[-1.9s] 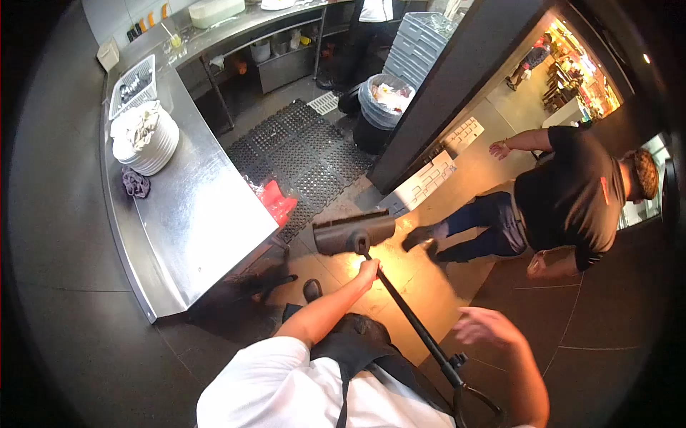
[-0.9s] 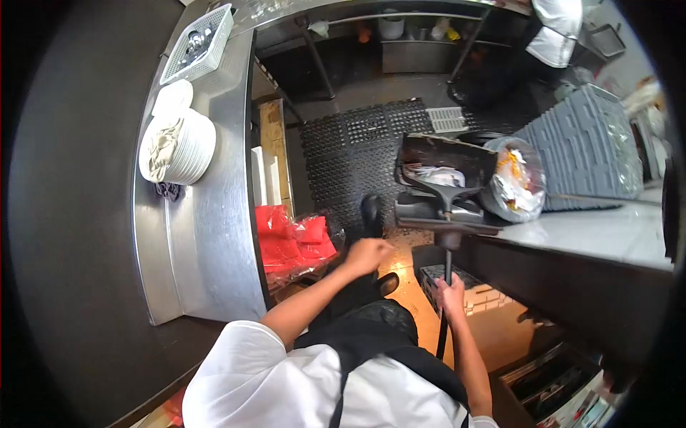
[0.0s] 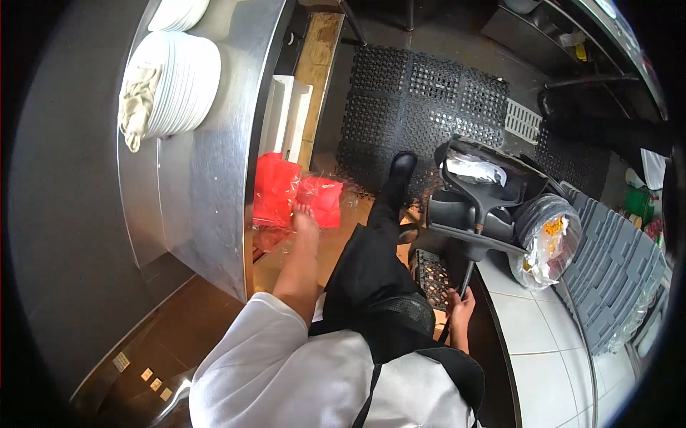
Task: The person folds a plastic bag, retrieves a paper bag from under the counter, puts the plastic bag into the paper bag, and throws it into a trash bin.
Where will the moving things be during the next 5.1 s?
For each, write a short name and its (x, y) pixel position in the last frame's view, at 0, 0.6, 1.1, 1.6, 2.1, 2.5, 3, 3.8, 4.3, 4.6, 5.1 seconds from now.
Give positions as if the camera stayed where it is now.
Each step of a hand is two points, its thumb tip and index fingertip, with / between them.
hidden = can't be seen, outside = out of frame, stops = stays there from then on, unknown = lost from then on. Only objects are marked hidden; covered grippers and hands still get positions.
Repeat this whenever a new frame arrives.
black long-handled dustpan: (482, 205) (470, 233) (474, 231) (472, 233) (476, 239) (473, 249) (445, 212) (616, 129) (624, 220) (625, 263) (637, 250)
red bag with handles: hidden hidden (282, 187) (281, 196) (273, 241) (197, 215) (208, 264) stops
left hand: (292, 201)/(299, 201) (295, 206)/(281, 206) (288, 207)/(276, 206) (298, 225)/(295, 224) (215, 259)/(211, 250) (143, 260)/(137, 262) (336, 278)/(322, 258) (549, 101)/(552, 67) (632, 178)/(635, 162) (645, 201)/(645, 190) (660, 189)/(655, 194)
right hand: (451, 290)/(455, 295) (441, 312)/(445, 316) (441, 313)/(445, 317) (440, 313)/(442, 316) (442, 317)/(445, 320) (444, 326)/(450, 331) (440, 325)/(447, 322) (505, 257)/(504, 256) (541, 237)/(531, 239) (562, 234)/(549, 235) (596, 176)/(575, 172)

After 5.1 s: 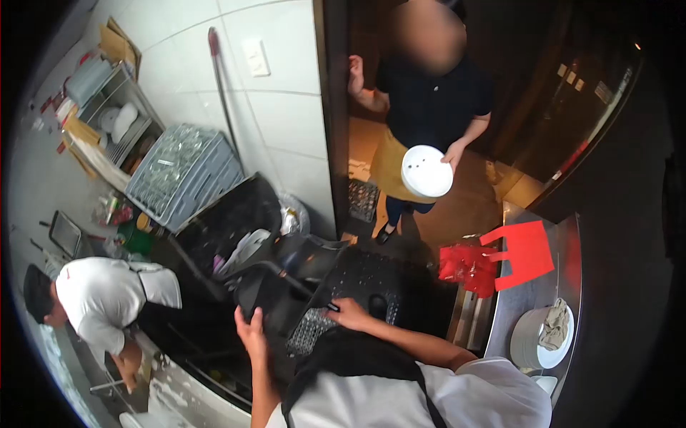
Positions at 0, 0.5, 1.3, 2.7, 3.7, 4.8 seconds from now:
black long-handled dustpan: (263, 262) (313, 257) (369, 252) (365, 269) (291, 246) (264, 248)
red bag with handles: (523, 253) (523, 253) (526, 244) (521, 247) (247, 307) (275, 314)
left hand: (255, 309)/(245, 301) (357, 286)/(357, 284) (497, 248)/(497, 250) (490, 248)/(487, 249) (244, 333)/(245, 333) (244, 324)/(245, 324)
right hand: (321, 312)/(332, 312) (344, 317)/(348, 315) (389, 303)/(388, 295) (391, 322)/(390, 314) (327, 300)/(337, 301) (308, 302)/(308, 303)

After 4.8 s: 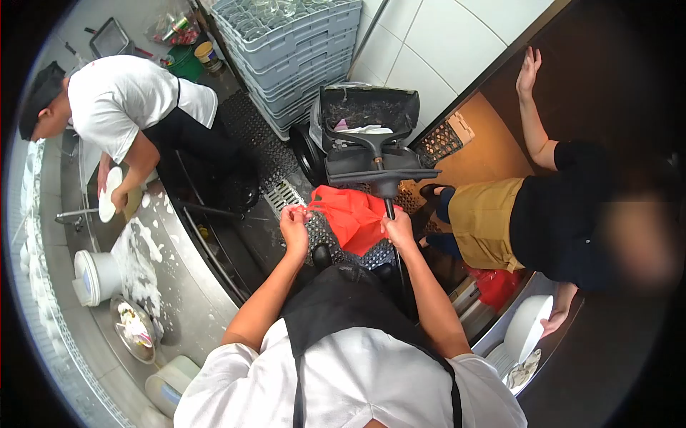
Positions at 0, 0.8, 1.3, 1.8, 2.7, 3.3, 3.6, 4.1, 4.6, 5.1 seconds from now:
black long-handled dustpan: (373, 141) (377, 109) (378, 105) (372, 123) (375, 134) (352, 129) (360, 131) (366, 131) stops
red bag with handles: (352, 217) (349, 185) (304, 152) (292, 129) (311, 100) (286, 121) (292, 130) (281, 132) (294, 111) (297, 119)
left hand: (297, 207)/(298, 207) (329, 171)/(332, 159) (284, 129)/(287, 134) (291, 105)/(292, 106) (309, 98)/(316, 88) (300, 116)/(300, 113) (274, 118)/(278, 118) (289, 115)/(282, 105) (277, 89)/(275, 88) (304, 97)/(296, 88)
right hand: (385, 220)/(384, 220) (373, 188)/(371, 190) (366, 169)/(365, 180) (347, 181)/(349, 193) (354, 193)/(360, 203) (347, 191)/(356, 200) (354, 198)/(364, 202) (360, 193)/(366, 202) (359, 184)/(352, 192) (366, 183)/(359, 190)

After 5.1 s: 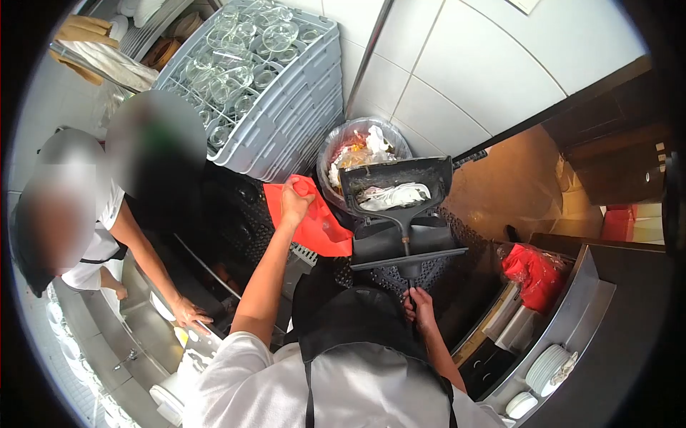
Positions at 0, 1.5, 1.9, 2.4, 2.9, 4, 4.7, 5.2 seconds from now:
black long-handled dustpan: (403, 216) (393, 203) (380, 206) (373, 211) (370, 214) (388, 202) (393, 189) (376, 178)
red bag with handles: (314, 221) (324, 168) (322, 174) (326, 172) (330, 164) (352, 206) (358, 199) (411, 193)
left hand: (311, 190)/(296, 178) (357, 153)/(359, 151) (350, 160)/(353, 159) (347, 164)/(349, 166) (344, 168)/(347, 167) (347, 175)/(350, 170) (349, 169)/(349, 164) (338, 173)/(337, 166)
right hand: (413, 289)/(407, 296) (388, 283)/(396, 284) (372, 282)/(373, 286) (381, 255)/(375, 254) (362, 243)/(357, 241) (419, 215)/(416, 211) (425, 199)/(419, 195) (424, 187)/(417, 176)

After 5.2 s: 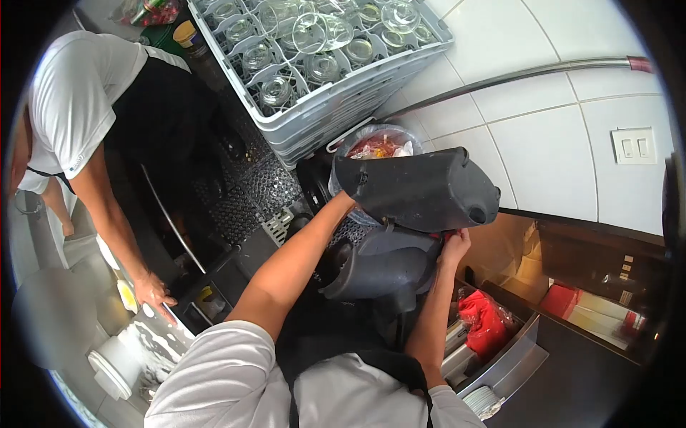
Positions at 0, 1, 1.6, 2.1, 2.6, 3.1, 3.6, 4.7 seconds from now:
black long-handled dustpan: (413, 205) (430, 217) (407, 215) (440, 231) (432, 247) (441, 252) (450, 230) (418, 209)
red bag with handles: (442, 234) (380, 211) (435, 242) (383, 206) (389, 217) (404, 176) (397, 217) (425, 241)
left hand: (375, 184)/(375, 175) (377, 184)/(378, 177) (371, 183)/(369, 167) (394, 174)/(403, 166) (407, 186)/(417, 181) (414, 192)/(428, 188) (401, 191)/(409, 187) (381, 174)/(384, 172)
right hand: (454, 233)/(452, 220) (439, 244)/(437, 237) (444, 236)/(443, 226) (426, 252)/(422, 247) (410, 276)/(407, 270) (409, 286)/(407, 280) (431, 253)/(432, 245) (437, 249)/(440, 239)

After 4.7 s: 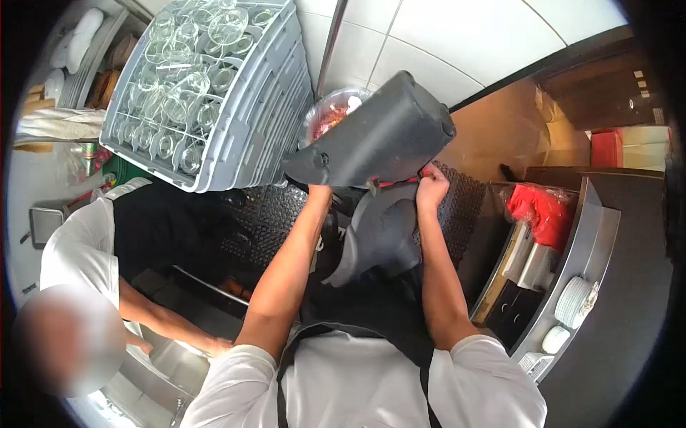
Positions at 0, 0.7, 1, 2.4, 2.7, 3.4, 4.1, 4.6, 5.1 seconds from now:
black long-handled dustpan: (381, 155) (408, 170) (404, 166) (486, 224) (489, 225) (525, 190) (562, 142) (563, 150) (552, 157)
red bag with handles: (407, 180) (355, 175) (355, 177) (397, 147) (395, 147) (385, 140) (401, 149) (458, 152) (474, 127)
left hand: (323, 151)/(327, 146) (344, 134)/(348, 124) (347, 130)/(347, 122) (340, 112)/(345, 108) (337, 117)/(341, 109) (319, 127)/(322, 121) (357, 143)/(368, 141) (480, 181)/(474, 177) (480, 138)/(491, 140)
right hand: (428, 178)/(425, 167) (402, 205)/(392, 204) (420, 257)/(406, 262) (470, 264)/(471, 269) (486, 253)/(486, 256) (547, 235)/(541, 238) (584, 158)/(579, 158) (583, 170)/(582, 172) (581, 182)/(581, 188)

